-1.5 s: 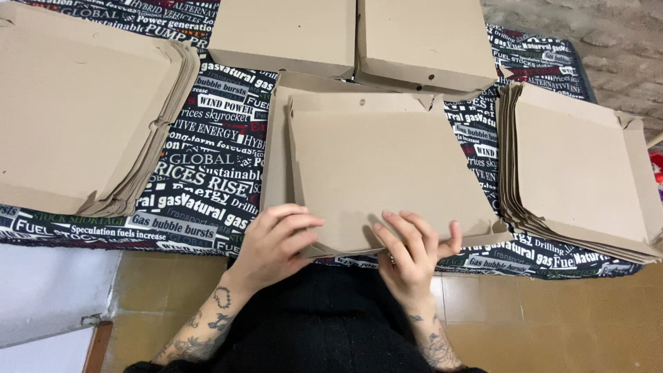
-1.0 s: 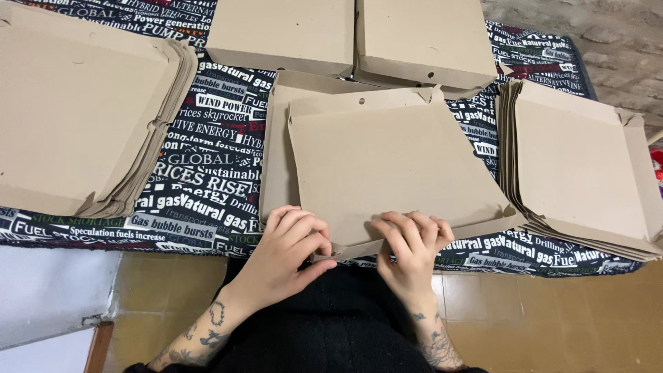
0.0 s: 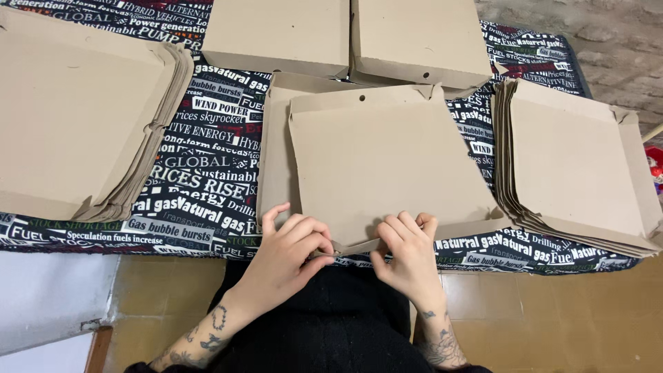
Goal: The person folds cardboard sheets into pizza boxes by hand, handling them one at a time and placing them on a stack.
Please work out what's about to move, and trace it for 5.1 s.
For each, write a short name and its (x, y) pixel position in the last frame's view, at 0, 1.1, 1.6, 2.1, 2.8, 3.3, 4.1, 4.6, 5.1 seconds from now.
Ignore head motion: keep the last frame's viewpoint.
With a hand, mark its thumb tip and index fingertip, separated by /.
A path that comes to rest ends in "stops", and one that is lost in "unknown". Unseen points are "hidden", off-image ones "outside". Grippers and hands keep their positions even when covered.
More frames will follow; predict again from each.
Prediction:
cardboard pizza box lid with holes: (383, 170) (400, 225) (375, 171) (386, 177) (395, 186) (451, 230) outside (17, 122) (11, 118)
left hand: (335, 257)/(327, 258) (266, 216)/(274, 211) (286, 221)/(281, 231) (327, 262)/(319, 243) (297, 252)/(306, 266) (283, 218)/(314, 244) outside (31, 180)/outside (27, 180)/outside
right hand: (378, 249)/(384, 244) (495, 279)/(495, 286) (434, 246)/(494, 257) (391, 245)/(385, 228) (431, 240)/(423, 255) (571, 309)/(549, 291) (456, 225)/(476, 219) (380, 239)/(392, 208) (377, 243)/(380, 215)

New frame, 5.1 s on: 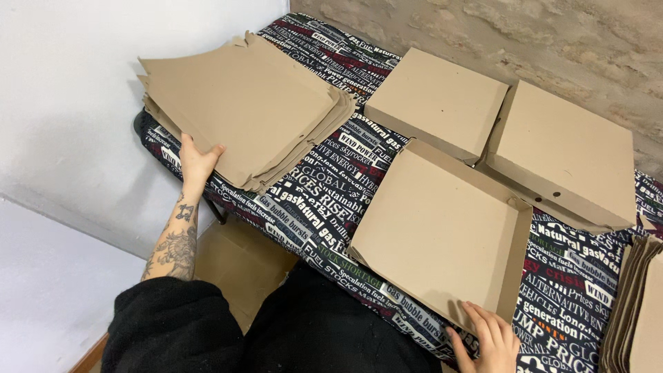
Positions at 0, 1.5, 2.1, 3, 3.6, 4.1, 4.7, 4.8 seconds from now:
cardboard pizza box lid with holes: (240, 106) (229, 97) (259, 110) stops
cardboard pizza box base tray: (443, 236) (443, 236) (443, 236) (443, 236) (484, 253) (482, 252) (468, 268) (468, 276)
left hand: (223, 145)/(199, 136) (183, 26)/(177, 8) (199, 188)/(211, 161) (328, 236)/(338, 199) (394, 280)/(397, 278) (396, 284)/(395, 278) (403, 320)/(401, 312) (394, 300)/(396, 296)
right hand: (448, 330)/(464, 303) (448, 334)/(460, 306) (446, 327)/(453, 304) (419, 306)/(420, 300) (430, 312)/(435, 299) (412, 299)/(424, 289) (497, 362)/(457, 337) outside/(468, 351)

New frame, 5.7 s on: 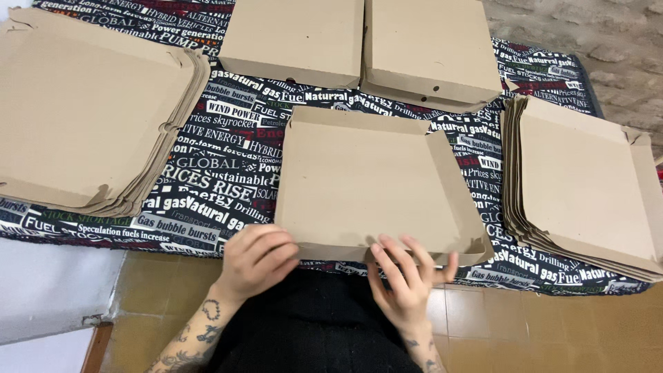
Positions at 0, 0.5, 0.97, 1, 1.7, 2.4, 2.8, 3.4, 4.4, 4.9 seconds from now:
cardboard pizza box base tray: (373, 186) (381, 190) (383, 192) (378, 194) (352, 221) (371, 191) (376, 189) (368, 187) (410, 203) (395, 187)
left hand: (301, 254)/(295, 247) (317, 263)/(311, 257) (323, 276)/(317, 272) (323, 282)/(315, 276) (225, 230)/(209, 218) (303, 266)/(304, 259) (319, 275)/(303, 269) (311, 269)/(302, 266) (353, 239)/(344, 204) (349, 255)/(344, 248)
right hand: (372, 253)/(376, 247) (379, 252)/(371, 239) (375, 256)/(365, 265) (383, 258)/(369, 267) (479, 280)/(469, 266) (382, 255)/(373, 244) (385, 248)/(377, 238) (390, 246)/(395, 241) (450, 259)/(478, 251) (443, 270)/(461, 254)

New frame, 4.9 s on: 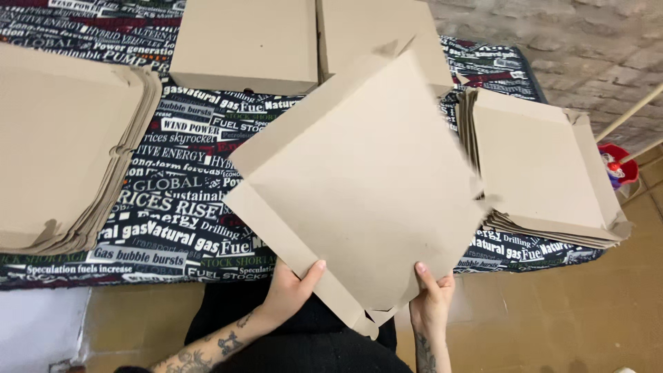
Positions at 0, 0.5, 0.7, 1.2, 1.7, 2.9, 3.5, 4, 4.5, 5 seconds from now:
cardboard pizza box base tray: (360, 189) (401, 179) (538, 160) (542, 163) (534, 160) stops
cardboard pizza box lid with holes: (373, 29) (373, 29) (373, 29) (373, 29) (373, 29) (374, 122) (315, 187) (315, 167) (329, 213) (321, 191)
left hand: (322, 262)/(316, 255) (312, 249)/(288, 209) (283, 245)/(252, 210) (264, 247)/(234, 215) (278, 247)/(287, 234) (221, 225)/(237, 191) (229, 218)/(215, 189) (208, 210)/(217, 184) (233, 212)/(216, 152) (248, 235)/(227, 217)
right hand: (416, 264)/(431, 246) (435, 248)/(442, 244) (535, 238)/(558, 234) (534, 207)/(603, 224) (406, 116)/(403, 109) (452, 163)/(443, 157) (401, 182)/(397, 168) (410, 190)/(417, 157) (417, 194)/(449, 171) (405, 195)/(448, 183)

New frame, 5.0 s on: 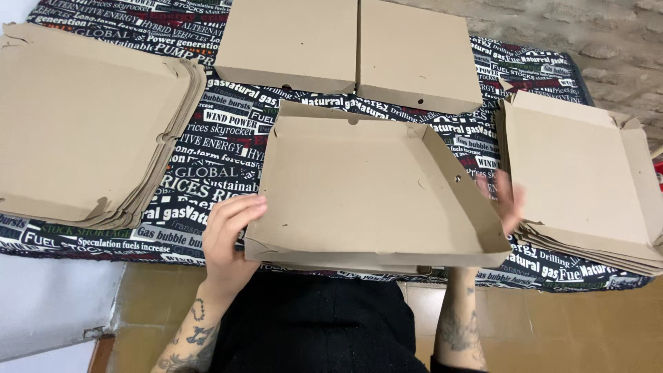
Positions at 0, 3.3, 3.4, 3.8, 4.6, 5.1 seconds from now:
cardboard pizza box lid with holes: (368, 189) (376, 196) (382, 199) (387, 216) (379, 194) (394, 196)
left hand: (284, 227)/(267, 208) (307, 274)/(306, 271) (316, 281)/(314, 277) (331, 358)/(329, 339) (265, 242)/(264, 251) (327, 280)/(318, 267)

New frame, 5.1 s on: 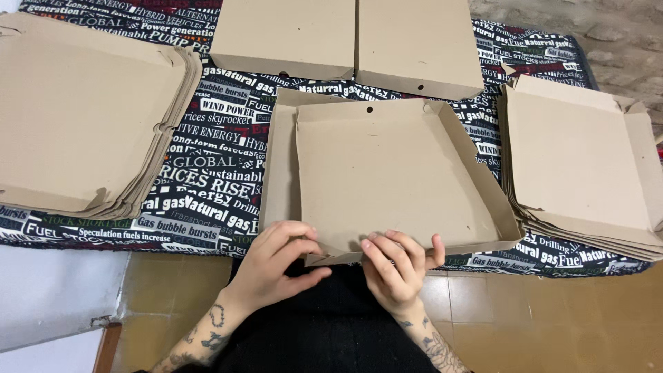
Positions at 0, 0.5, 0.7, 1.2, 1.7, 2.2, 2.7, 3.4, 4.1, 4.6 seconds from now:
cardboard pizza box lid with holes: (394, 180) (393, 180) (407, 201) (361, 192) (368, 174) (377, 177) (380, 177) (394, 191) (380, 200) (383, 184)
left hand: (328, 266)/(319, 253) (331, 271)/(329, 267) (323, 272)/(319, 252) (227, 215)/(246, 217) (308, 246)/(311, 247) (318, 262)/(304, 248) (324, 260)/(314, 251) (325, 278)/(318, 268) (260, 234)/(246, 242) (290, 243)/(292, 250)
right hand: (370, 241)/(362, 243) (376, 249)/(373, 261) (432, 277)/(408, 279) (482, 278)/(490, 265) (378, 241)/(367, 238) (395, 247)/(389, 228) (400, 247)/(387, 228) (410, 261)/(390, 262) (483, 271)/(563, 291) (407, 242)/(402, 243)

